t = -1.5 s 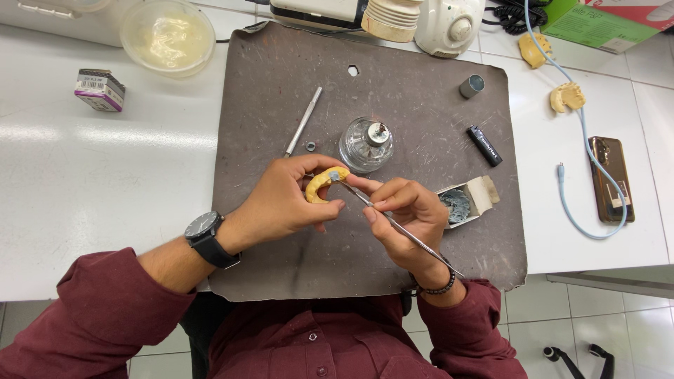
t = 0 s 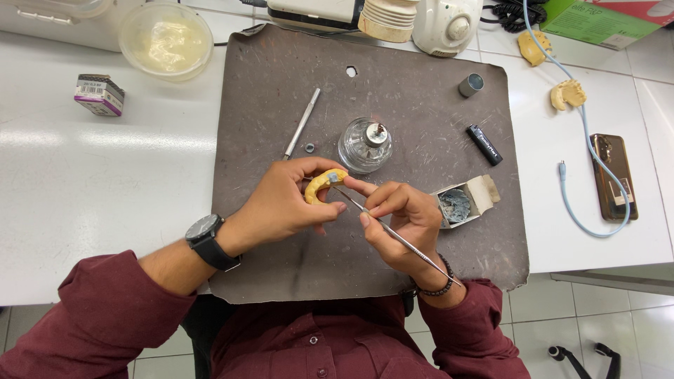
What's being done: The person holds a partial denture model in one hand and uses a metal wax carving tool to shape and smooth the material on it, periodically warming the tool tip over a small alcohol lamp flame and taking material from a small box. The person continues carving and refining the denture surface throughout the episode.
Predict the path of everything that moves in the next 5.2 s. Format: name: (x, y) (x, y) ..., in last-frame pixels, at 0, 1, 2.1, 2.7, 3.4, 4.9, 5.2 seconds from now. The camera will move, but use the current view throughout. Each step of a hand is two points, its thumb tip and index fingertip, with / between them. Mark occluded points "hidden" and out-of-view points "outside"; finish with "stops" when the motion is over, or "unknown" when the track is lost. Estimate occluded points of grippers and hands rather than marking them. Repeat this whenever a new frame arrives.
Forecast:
thin metal wax carving tool: (398, 236) (389, 232) (407, 230) (403, 224) (390, 234) (410, 214) (391, 197)
left hand: (344, 207)/(350, 179) (341, 213)/(359, 180) (335, 223)/(360, 184) (343, 209)/(336, 149) (341, 215)/(310, 169) (347, 214)/(335, 163) (345, 211)/(325, 159)
right hand: (366, 214)/(378, 216) (356, 205)/(368, 207) (386, 206)/(401, 206) (380, 198)/(395, 194) (348, 209)/(363, 193) (398, 181)/(390, 164) (380, 177)/(383, 165)

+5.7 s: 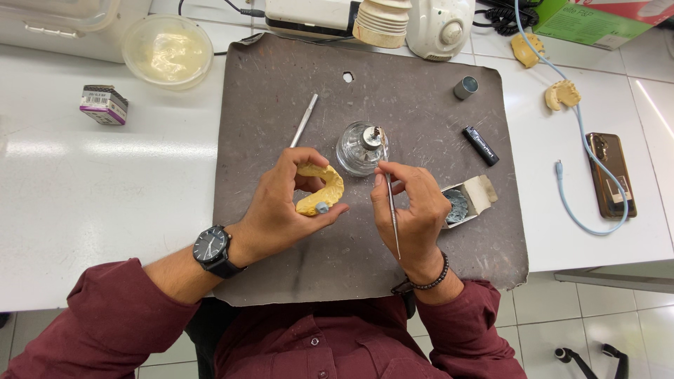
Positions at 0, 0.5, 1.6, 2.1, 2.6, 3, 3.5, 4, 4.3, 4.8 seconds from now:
yellow dental arch model with blue wax: (322, 191) (321, 190) (313, 188) (315, 186) stops
thin metal wax carving tool: (390, 196) (390, 196) (520, 214) (537, 215) (423, 209) (395, 219) (397, 228) stops
left hand: (345, 212)/(322, 161) (343, 212)/(321, 160) (334, 206)/(312, 158) (337, 205)/(314, 156) (338, 205)/(315, 154) (330, 193)/(307, 146) (331, 194)/(312, 154) stops
right hand: (378, 177)/(383, 164) (376, 174)/(382, 168) (480, 195)/(493, 208) (492, 194)/(505, 204) (388, 193)/(393, 194) (360, 205)/(372, 207) (364, 205)/(379, 215) (361, 205)/(376, 214) stops

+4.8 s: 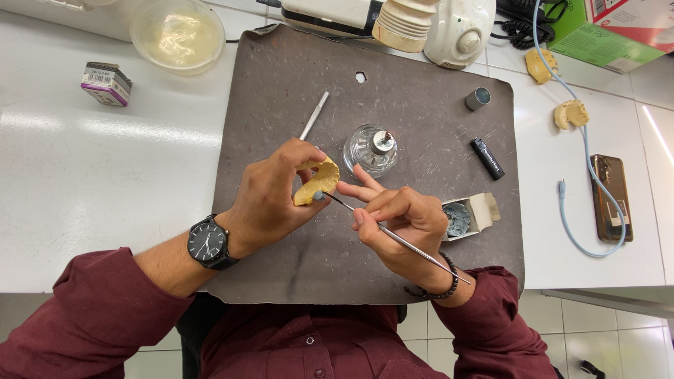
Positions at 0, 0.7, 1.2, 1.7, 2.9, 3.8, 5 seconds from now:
yellow dental arch model with blue wax: (318, 181) (317, 181) (317, 181) (321, 181) (323, 185) (327, 192) (318, 181)
thin metal wax carving tool: (396, 237) (390, 237) (387, 236) (391, 237) (422, 235) (399, 236) (433, 143)
left hand: (332, 196)/(318, 154) (333, 194)/(319, 155) (332, 191)/(319, 157) (329, 191)/(327, 162) (341, 205)/(331, 157) (339, 219)/(338, 157) (335, 202)/(332, 148)
right hand: (362, 210)/(376, 221) (355, 211)/(370, 221) (352, 212)/(368, 219) (353, 209)/(370, 219) (388, 203)/(406, 205) (376, 245)/(372, 212) (430, 149)/(436, 129)

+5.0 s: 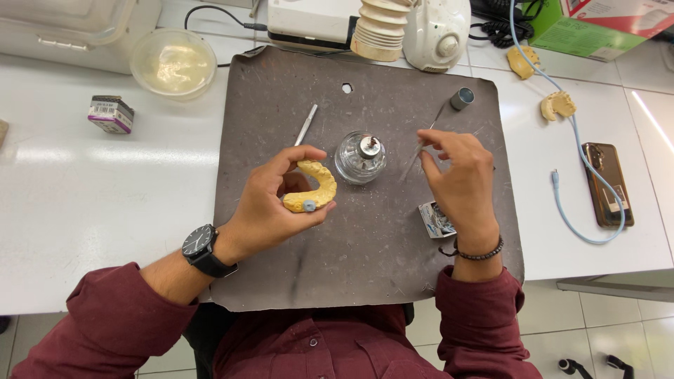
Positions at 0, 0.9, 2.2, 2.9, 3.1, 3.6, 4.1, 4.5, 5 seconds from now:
yellow dental arch model with blue wax: (313, 188) (236, 122) (285, 161) (288, 167) (288, 170) (284, 173) (281, 170) (282, 169) (288, 168)
thin metal wax carving tool: (422, 144) (409, 168) (475, 196) (456, 270) (456, 268) (478, 272) (486, 288) (506, 287) (503, 294)
left hand: (330, 207)/(323, 156) (264, 124)/(223, 78) (303, 175)/(298, 124) (306, 182)/(301, 143) (306, 185)/(308, 147) (303, 181)/(295, 139) (299, 176)/(288, 135) (297, 176)/(288, 134) (304, 179)/(289, 131)
right hand: (420, 150)/(424, 130) (284, 230)/(273, 219) (478, 205)/(469, 200) (457, 268)/(448, 274) (458, 266)/(449, 271) (479, 274)/(473, 267) (487, 288)/(487, 287) (507, 296)/(507, 290) (505, 304)/(500, 294)

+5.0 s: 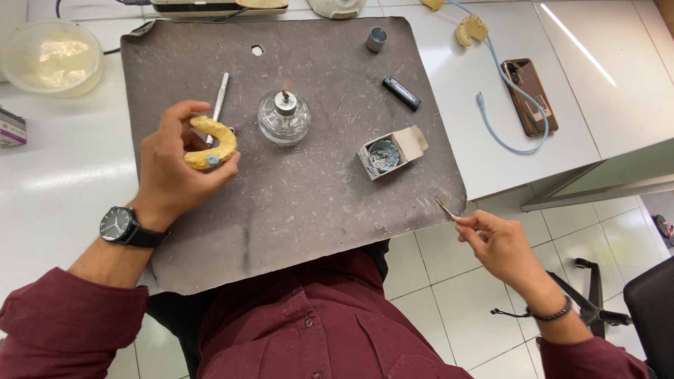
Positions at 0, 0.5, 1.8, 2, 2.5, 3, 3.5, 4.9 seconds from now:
yellow dental arch model with blue wax: (213, 144) (261, 192) stops
thin metal wax carving tool: (459, 221) (432, 149) (407, 118) outside (397, 36) (372, 84) (344, 163) (460, 23)
metal lamp cap: (376, 40) (376, 40) (376, 40) (376, 40) (381, 41) (352, 109) (308, 201) (265, 79)
left hand: (237, 153)/(205, 106) (271, 217)/(265, 161) (205, 84)/(202, 77) (207, 88)/(203, 79) (212, 92)/(210, 84) (273, 131)/(250, 105) (303, 206)/(308, 200) (270, 101)/(265, 63)
right hand: (461, 228)/(456, 221) (439, 152)/(429, 145) (431, 140)/(421, 139) (455, 3)/outside (372, 53)/(384, 21) (354, 132)/(351, 91) (341, 227)/(332, 183) outside/(441, 12)

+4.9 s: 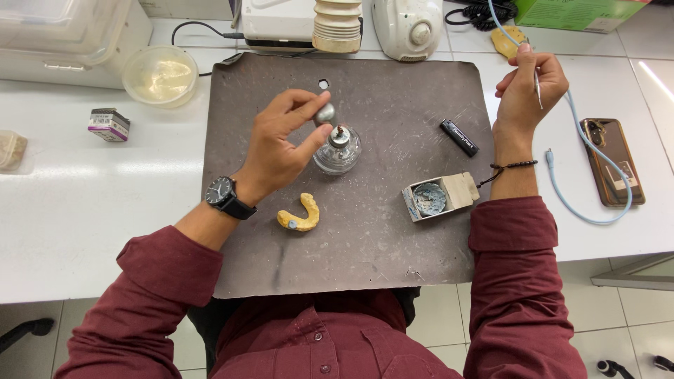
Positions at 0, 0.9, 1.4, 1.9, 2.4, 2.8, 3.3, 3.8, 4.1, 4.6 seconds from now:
yellow dental arch model with blue wax: (300, 216) (300, 216) (300, 216) (300, 216) (300, 217) (290, 171) (281, 147) (313, 200) (314, 196) (313, 178)
thin metal wax carving tool: (535, 76) (407, 110) (356, 93) stops
silver craft knife: (246, 131) (246, 131) (274, 126) (324, 179) (360, 179) (365, 190) (397, 163) (329, 188) (335, 189) (327, 173)
metal lamp cap: (324, 113) (340, 119) stops
glass alcohol lamp: (337, 149) (337, 136) stops
left hand: (326, 131)/(327, 97) (344, 168)/(331, 89) (283, 135)/(276, 129) (336, 192)/(343, 179) (283, 246)/(329, 197) (294, 192)/(291, 161) (298, 160)/(281, 120) (314, 217)/(331, 199) (314, 213)/(332, 194) (327, 199)/(320, 154)
right hand: (527, 39)/(515, 63) (427, 111)/(424, 88) (346, 171)/(344, 159) (331, 188)/(342, 180) (367, 158)/(338, 131) (362, 217)/(375, 203) (413, 170)/(418, 160) (335, 209)/(372, 197) (337, 204)/(370, 199) (397, 177)/(358, 171)

